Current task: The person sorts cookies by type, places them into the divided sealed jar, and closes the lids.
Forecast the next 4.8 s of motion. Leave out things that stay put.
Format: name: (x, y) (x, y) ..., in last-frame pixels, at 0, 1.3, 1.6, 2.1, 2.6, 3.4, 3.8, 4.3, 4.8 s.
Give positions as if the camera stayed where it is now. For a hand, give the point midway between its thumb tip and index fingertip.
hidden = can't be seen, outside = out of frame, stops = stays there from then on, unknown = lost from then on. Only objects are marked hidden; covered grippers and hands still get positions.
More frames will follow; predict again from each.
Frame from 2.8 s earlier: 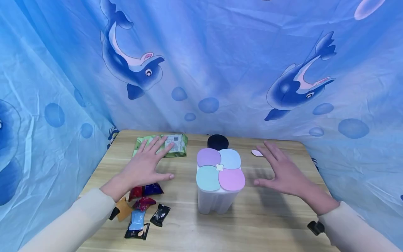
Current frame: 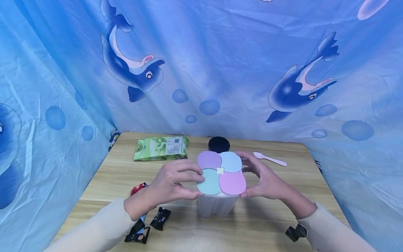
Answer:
left hand: (200, 190) (206, 165) (208, 164) (207, 164) (207, 163) (190, 162) (156, 171) (138, 187) (132, 194)
right hand: (235, 175) (234, 175) (235, 176) (236, 173) (226, 181) stops

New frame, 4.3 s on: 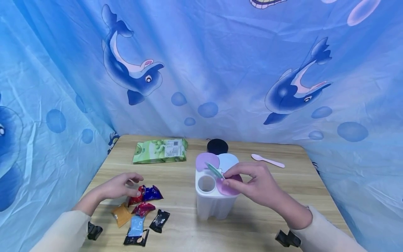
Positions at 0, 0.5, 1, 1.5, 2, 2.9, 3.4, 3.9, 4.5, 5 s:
bright red cookie packet: (136, 197) (136, 197) (136, 195) (137, 185) (162, 175) (200, 175) (207, 181) (208, 180) (208, 184) (208, 185)
left hand: (137, 189) (132, 195) (131, 196) (131, 184) (156, 174) (195, 175) (201, 187) (198, 183) (201, 189) (205, 188)

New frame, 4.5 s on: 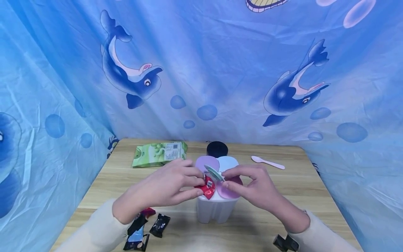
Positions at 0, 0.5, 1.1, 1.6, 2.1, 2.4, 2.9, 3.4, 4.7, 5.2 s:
bright red cookie packet: (207, 187) (208, 188) (206, 208) stops
dark blue cookie packet: (152, 198) (152, 198) (152, 198) (152, 198) (152, 198) (152, 198) (153, 198) (153, 195) (182, 177) (199, 180)
left hand: (201, 192) (205, 191) (193, 184) (160, 181) (148, 188) (148, 190) (147, 194) (148, 193) (176, 176) (193, 182)

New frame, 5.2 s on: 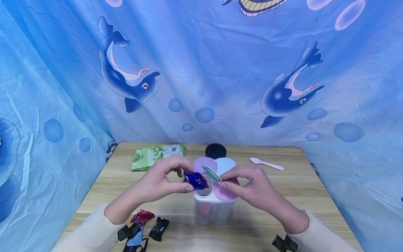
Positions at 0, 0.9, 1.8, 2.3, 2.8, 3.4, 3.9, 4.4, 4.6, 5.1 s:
dark blue cookie packet: (196, 181) (202, 186) (207, 192) stops
dark red cookie packet: (144, 217) (144, 217) (144, 217) (144, 217) (144, 217) (144, 217) (142, 213) (142, 212) (142, 210) (153, 184)
left hand: (190, 183) (198, 193) (200, 200) (187, 183) (166, 189) (141, 217) (140, 217) (140, 216) (141, 212) (152, 182)

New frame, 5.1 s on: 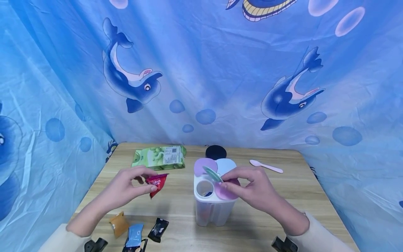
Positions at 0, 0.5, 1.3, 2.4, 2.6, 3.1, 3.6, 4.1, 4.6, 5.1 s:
dark red cookie packet: (156, 183) (188, 170) (205, 187) (207, 186) (208, 187) (208, 191) (206, 191) (206, 191) hidden hidden
left hand: (153, 182) (181, 173) (200, 191) (203, 191) (204, 191) (203, 192) (208, 172) (206, 179) (200, 193) (198, 175)
right hand: (219, 185) (219, 184) (219, 184) (218, 184) (218, 184) (219, 185) (218, 186) (222, 185) (227, 185) (227, 182)

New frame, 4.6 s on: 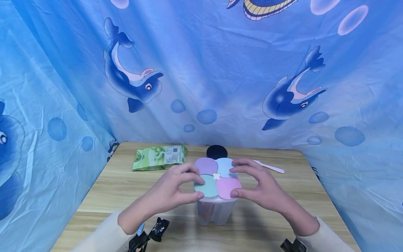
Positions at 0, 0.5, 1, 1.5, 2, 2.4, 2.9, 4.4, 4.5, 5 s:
divided plastic jar with four pastel flip lids: (216, 192) (216, 192) (216, 191) (215, 191) (216, 191) (216, 191) (215, 191) (211, 184) stops
left hand: (200, 193) (198, 175) (198, 173) (196, 172) (187, 195) (191, 216) (193, 217) (190, 184) (190, 184) (184, 180)
right hand: (227, 185) (228, 182) (229, 179) (230, 174) (234, 166) (233, 169) (233, 172) (233, 202) (232, 202) (235, 184)

